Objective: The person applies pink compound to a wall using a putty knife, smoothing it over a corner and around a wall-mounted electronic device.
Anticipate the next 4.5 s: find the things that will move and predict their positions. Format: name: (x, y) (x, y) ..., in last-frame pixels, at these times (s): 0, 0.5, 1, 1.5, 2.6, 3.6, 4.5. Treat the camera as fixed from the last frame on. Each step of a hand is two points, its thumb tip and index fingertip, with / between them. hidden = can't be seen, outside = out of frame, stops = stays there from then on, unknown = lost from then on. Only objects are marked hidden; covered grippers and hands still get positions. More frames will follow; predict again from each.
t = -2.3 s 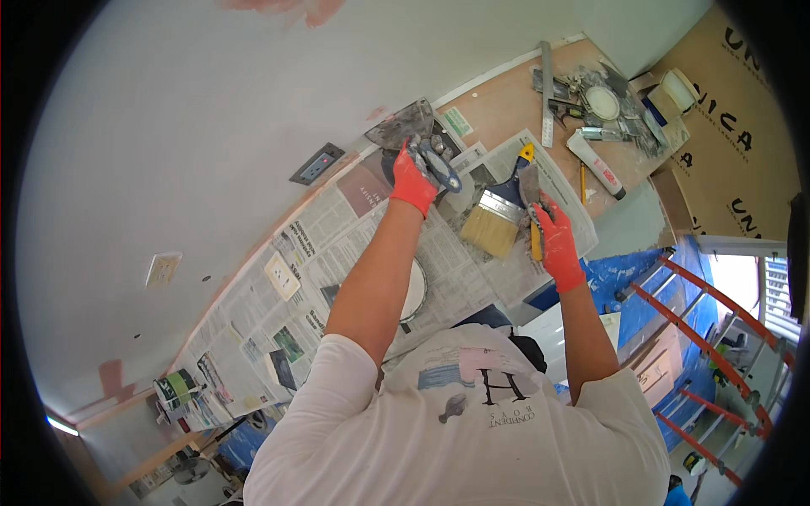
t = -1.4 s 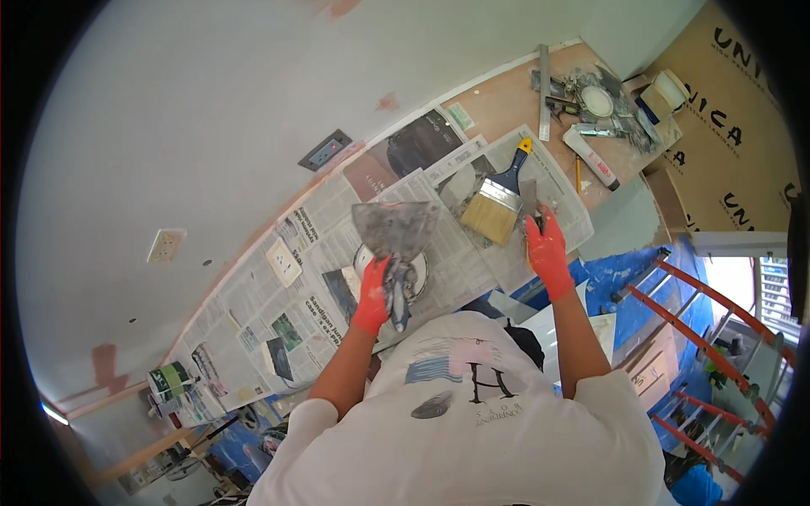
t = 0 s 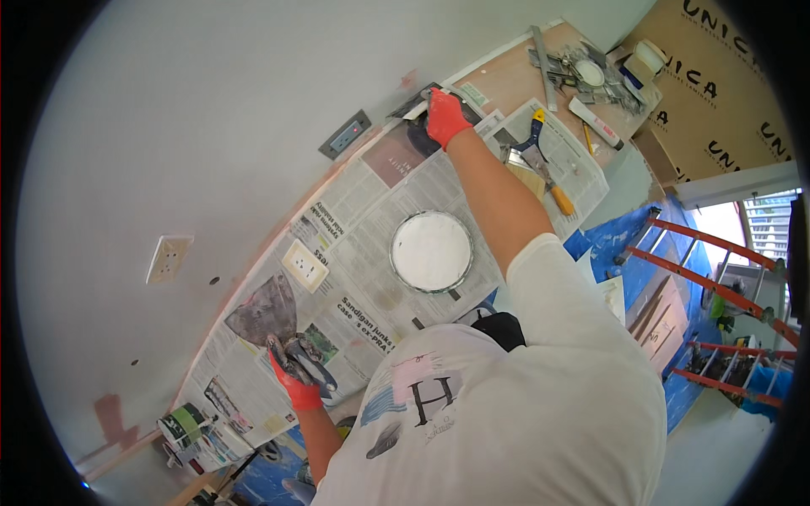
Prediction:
wide putty knife with dark blue handle: (275, 326) (308, 297) (294, 317) (301, 326) (390, 322) (311, 308) (327, 320)
narrow putty knife with orange-yellow handle: (547, 177) (547, 177) (547, 177) (547, 177) (547, 177) (568, 169) (401, 312)
flat rectangular scraper with white grip: (415, 105) (483, 77) (413, 206) (409, 108) (448, 221) (375, 305) (375, 305)
left hand: (266, 345)/(293, 344) (295, 310)/(325, 318) (269, 320)/(297, 319) (283, 335)/(314, 341) (353, 318)/(363, 327) (289, 315)/(317, 323) (318, 347)/(321, 337)
right hand: (426, 116)/(427, 95) (489, 84)/(496, 70) (431, 225)/(410, 211) (412, 110)/(416, 106) (433, 256)/(429, 230) (566, 174)/(577, 162) (427, 324)/(405, 311)

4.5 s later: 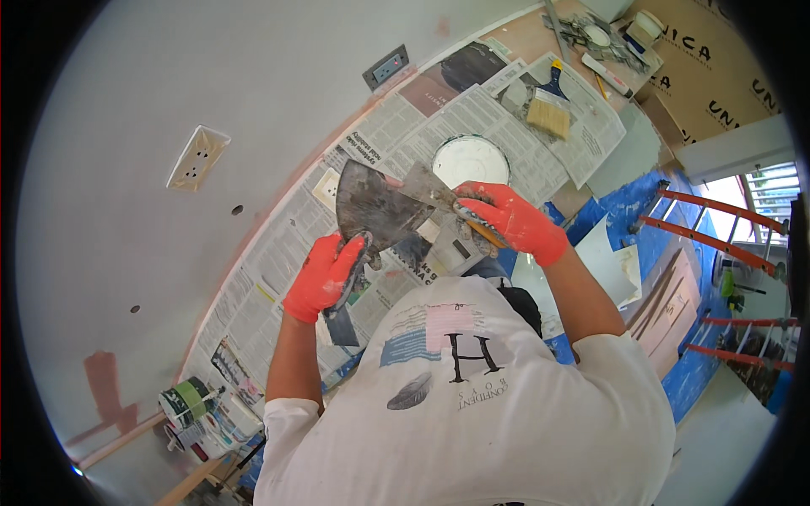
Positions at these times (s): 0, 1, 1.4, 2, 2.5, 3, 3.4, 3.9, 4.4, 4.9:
wide putty knife with dark blue handle: (371, 220) (332, 253) (334, 252) (334, 259) (336, 261) (334, 256) (335, 262) (331, 252) (345, 229) (329, 232)
narrow putty knife with orange-yellow handle: (453, 206) (448, 69) (442, 65) (408, 104) (438, 69) (397, 101) (444, 63) (415, 96) (380, 194) (428, 100)
left hand: (359, 250)/(361, 244) (321, 262)/(340, 268) (325, 263)/(343, 267) (331, 275)/(341, 275) (334, 282)/(331, 270) (335, 273)/(342, 269) (334, 286)/(335, 275) (327, 267)/(334, 265) (323, 231)/(339, 253) (305, 236)/(334, 245)
right hand: (478, 222)/(457, 205) (447, 76)/(452, 69) (431, 81)/(433, 81) (406, 96)/(414, 94) (430, 70)/(437, 69) (390, 97)/(407, 91) (437, 72)/(446, 66) (408, 106)/(413, 95) (415, 218)/(384, 195) (430, 90)/(420, 97)

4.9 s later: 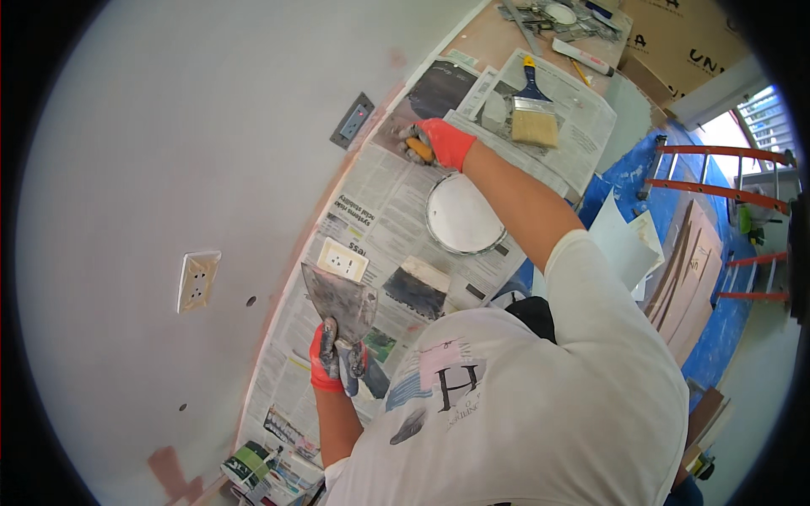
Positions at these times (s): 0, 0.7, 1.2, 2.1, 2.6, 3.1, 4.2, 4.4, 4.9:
wide putty knife with dark blue handle: (344, 310) (353, 304) (361, 307) (349, 303) (349, 282) (391, 293) (355, 312) stops
narrow putty knife with orange-yellow handle: (408, 140) (415, 137) (421, 86) (408, 149) (443, 254) (435, 260) (428, 71) (427, 72) (408, 110)
left hand: (322, 320)/(352, 321) (333, 312)/(362, 326) (340, 315)/(367, 328) (331, 310)/(357, 322) (349, 326)/(340, 303) (392, 325)/(393, 328) (348, 328)/(363, 329) (348, 323)/(365, 326) (344, 321)/(365, 328)
right hand: (407, 128)/(399, 139) (416, 130)/(408, 135) (419, 97)/(420, 89) (406, 151)/(409, 139) (474, 262)/(446, 253) (464, 268)/(435, 256) (426, 78)/(431, 74) (425, 79)/(429, 74) (404, 105)/(410, 100)

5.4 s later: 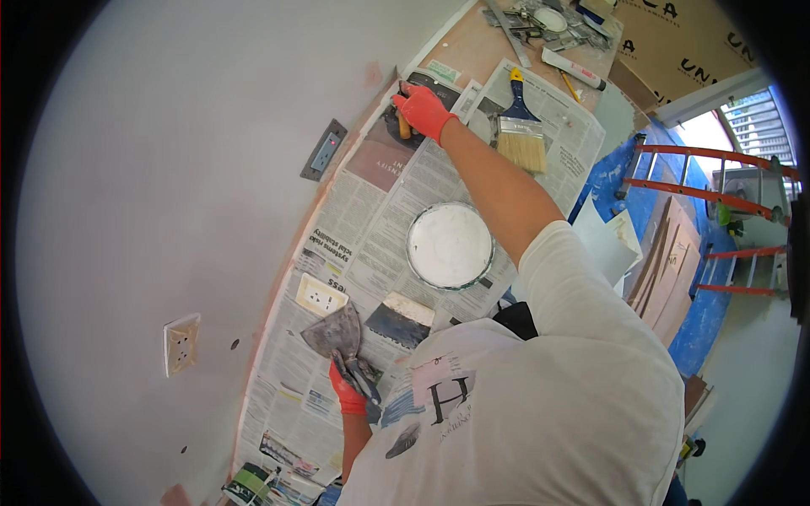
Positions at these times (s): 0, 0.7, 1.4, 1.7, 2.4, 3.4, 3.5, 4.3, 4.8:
wide putty knife with dark blue handle: (339, 340) (339, 339) (339, 342) (338, 340) (366, 346) (392, 297) (394, 296) (340, 323) (332, 337)
narrow putty knife with orange-yellow handle: (401, 99) (372, 148) (394, 111) (374, 141) (407, 324) (470, 263) (467, 262) (448, 87) (410, 76)
left hand: (333, 354)/(353, 359) (331, 351)/(351, 361) (333, 354)/(347, 360) (329, 350)/(349, 362) (329, 356)/(339, 353) (387, 327)/(386, 343) (390, 328)/(387, 343) (329, 334)/(347, 338) (323, 351)/(344, 351)
right hand: (395, 99)/(402, 88) (366, 148)/(376, 135) (387, 109)/(390, 104) (368, 144)/(375, 130) (455, 326)/(415, 324) (496, 275)/(478, 268) (494, 275)/(476, 268) (451, 98)/(454, 83) (407, 87)/(412, 81)

